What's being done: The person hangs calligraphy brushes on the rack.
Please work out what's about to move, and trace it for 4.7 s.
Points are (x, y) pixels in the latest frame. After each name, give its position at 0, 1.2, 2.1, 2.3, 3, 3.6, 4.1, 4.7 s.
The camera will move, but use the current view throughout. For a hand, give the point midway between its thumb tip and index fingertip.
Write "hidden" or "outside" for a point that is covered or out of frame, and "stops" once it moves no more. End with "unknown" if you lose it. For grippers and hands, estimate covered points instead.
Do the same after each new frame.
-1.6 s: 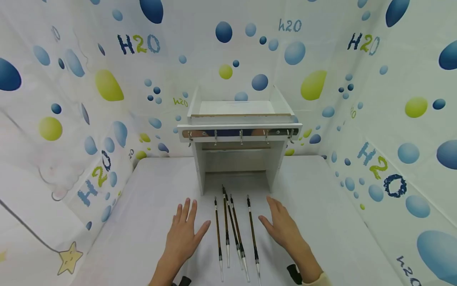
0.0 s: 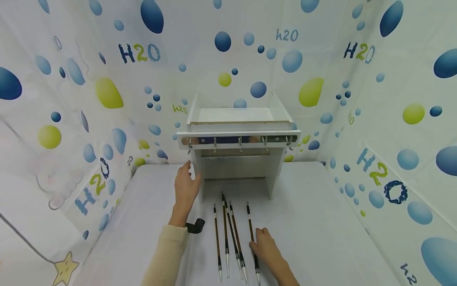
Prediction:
olive-brown calligraphy brush: (253, 242) (252, 241) (266, 217) (269, 211) (285, 196) (285, 195) (284, 192) (283, 183)
right hand: (248, 237) (247, 239) (260, 213) (263, 207) (279, 198) (281, 196) (279, 193) (277, 187)

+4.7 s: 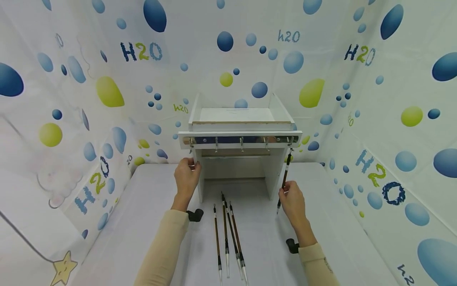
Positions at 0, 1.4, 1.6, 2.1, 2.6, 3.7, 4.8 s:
right hand: (278, 187) (267, 194) (261, 202) (242, 227) (236, 240) (231, 245) (233, 242)

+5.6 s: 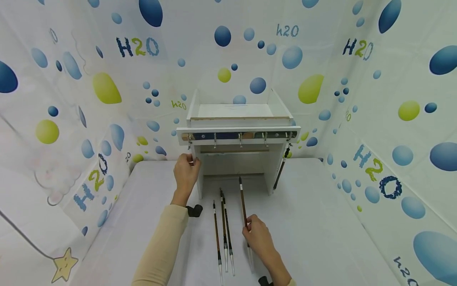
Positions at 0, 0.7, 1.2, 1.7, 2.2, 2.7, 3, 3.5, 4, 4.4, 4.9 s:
reddish-brown calligraphy brush: (246, 224) (252, 206) (259, 197) (265, 193) (264, 190) (263, 188) (262, 186) (261, 180) (261, 176) (261, 174) (259, 172)
right hand: (240, 226) (247, 215) (252, 207) (258, 202) (257, 201) (256, 198) (255, 196) (253, 190) (254, 185) (253, 185) (256, 179)

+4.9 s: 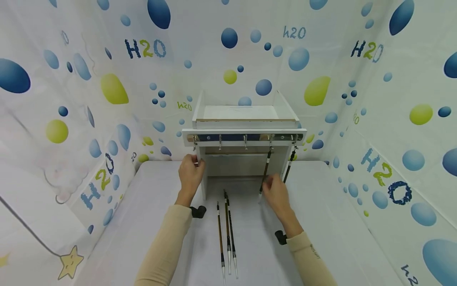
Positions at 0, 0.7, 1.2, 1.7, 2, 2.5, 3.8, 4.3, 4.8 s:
left hand: (194, 160) (194, 159) (194, 159) (194, 159) (194, 159) (194, 157) (208, 203) (214, 220) (215, 223)
right hand: (261, 182) (285, 160) (304, 138) (297, 134) stops

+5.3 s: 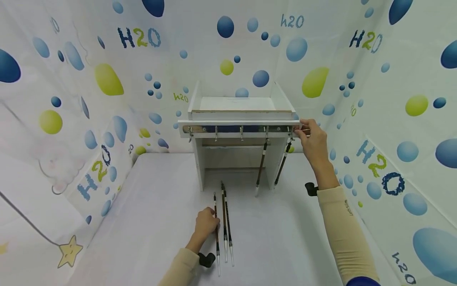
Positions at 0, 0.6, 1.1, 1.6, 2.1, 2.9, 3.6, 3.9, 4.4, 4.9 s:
brown calligraphy brush: (216, 231) (217, 226) (222, 214) (228, 198) (235, 193) (235, 192) (235, 191) (236, 190) (234, 187) (238, 178)
left hand: (211, 216) (212, 210) (217, 196) (223, 184) (232, 176) (233, 172) (233, 170) (233, 170) (231, 172) (234, 170)

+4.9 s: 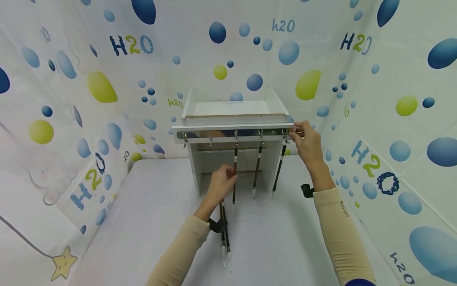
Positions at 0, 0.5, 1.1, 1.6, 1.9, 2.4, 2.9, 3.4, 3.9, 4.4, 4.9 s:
brown calligraphy brush: (234, 182) (236, 173) stops
long olive-brown calligraphy brush: (221, 226) (221, 226) (221, 226) (221, 226) (221, 226) (221, 226) (221, 227) (221, 226) (221, 226) (219, 222) (214, 213)
left hand: (230, 173) (231, 168) (231, 166) (219, 167) (208, 177) (208, 203) (215, 216) (216, 219) (217, 221) (215, 215) (212, 208)

